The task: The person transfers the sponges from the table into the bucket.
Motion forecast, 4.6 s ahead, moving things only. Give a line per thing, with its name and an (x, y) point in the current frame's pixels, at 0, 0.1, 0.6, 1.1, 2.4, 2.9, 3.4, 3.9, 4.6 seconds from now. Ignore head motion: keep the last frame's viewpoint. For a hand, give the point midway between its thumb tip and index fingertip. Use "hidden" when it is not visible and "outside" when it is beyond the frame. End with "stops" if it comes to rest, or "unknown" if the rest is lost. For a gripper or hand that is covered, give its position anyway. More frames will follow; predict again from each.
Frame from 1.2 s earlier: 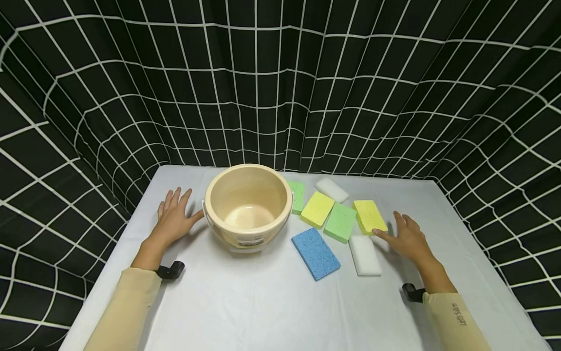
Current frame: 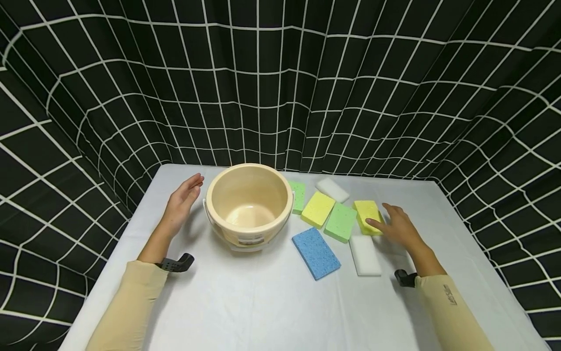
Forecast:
yellow sponge: (369, 216) (369, 216) (369, 216) (368, 217) (371, 213) (369, 207) (365, 190) (350, 175) (313, 160)
left hand: (205, 181) (208, 180) (217, 182) stops
right hand: (381, 211) (380, 211) (375, 211) (374, 213) (379, 209) (377, 204) (372, 188) (356, 173) (319, 160)

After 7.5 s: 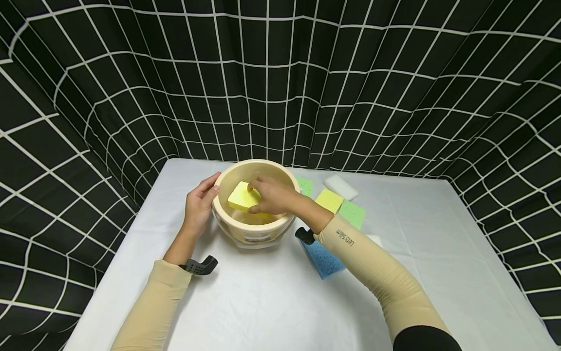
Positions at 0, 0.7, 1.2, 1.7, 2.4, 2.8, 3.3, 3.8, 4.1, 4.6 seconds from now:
yellow sponge: (246, 198) (254, 214) stops
right hand: (254, 201) (253, 201) (254, 197) (258, 194) (295, 196) (318, 201) (352, 211) (366, 219) (370, 229) (372, 242)

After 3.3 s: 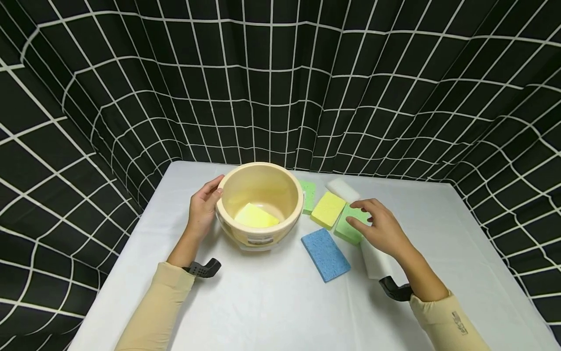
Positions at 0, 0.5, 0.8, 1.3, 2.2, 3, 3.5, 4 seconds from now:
white sponge: (376, 260) (376, 260) (376, 260) (376, 260) (382, 260) (397, 251) (387, 223) (355, 192)
right hand: (355, 213) (369, 221) (372, 232) (375, 245) (375, 246) (385, 234) (373, 208) (349, 186)

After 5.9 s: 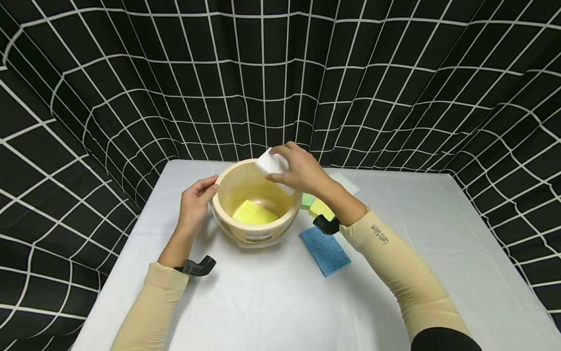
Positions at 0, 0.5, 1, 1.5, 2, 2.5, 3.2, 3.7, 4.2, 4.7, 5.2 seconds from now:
white sponge: (275, 169) (263, 177) (255, 186) (250, 194) (248, 197) (247, 201) (247, 203) (257, 213) stops
right hand: (274, 165) (263, 174) (256, 184) (252, 194) (249, 197) (249, 200) (249, 201) (247, 201) (248, 198) (268, 193) (300, 195)

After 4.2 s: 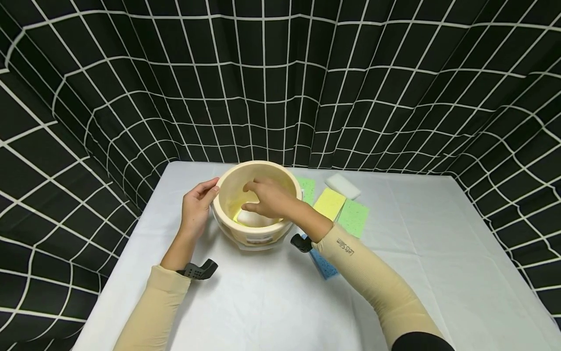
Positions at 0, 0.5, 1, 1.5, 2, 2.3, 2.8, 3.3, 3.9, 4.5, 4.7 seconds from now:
right hand: (249, 200) (269, 195) (301, 197) (320, 209) (325, 221) (328, 228) (328, 243) (325, 251) (325, 251) (326, 246) (326, 246)

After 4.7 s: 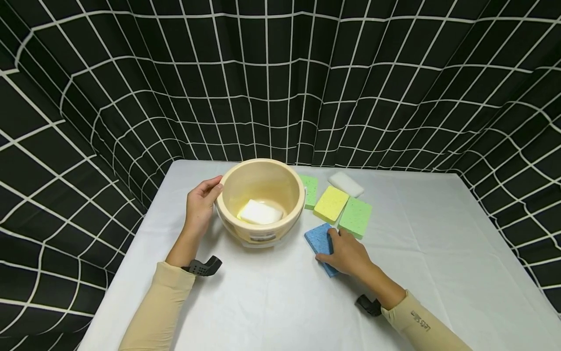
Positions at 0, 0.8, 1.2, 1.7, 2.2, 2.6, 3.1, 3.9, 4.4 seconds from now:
blue sponge: (327, 250) (325, 247) (331, 238) (337, 222) (338, 206) (336, 192) (322, 175) (295, 166) (281, 166)
right hand: (329, 244) (328, 243) (335, 232) (340, 217) (341, 200) (339, 187) (325, 172) (299, 164) (285, 166)

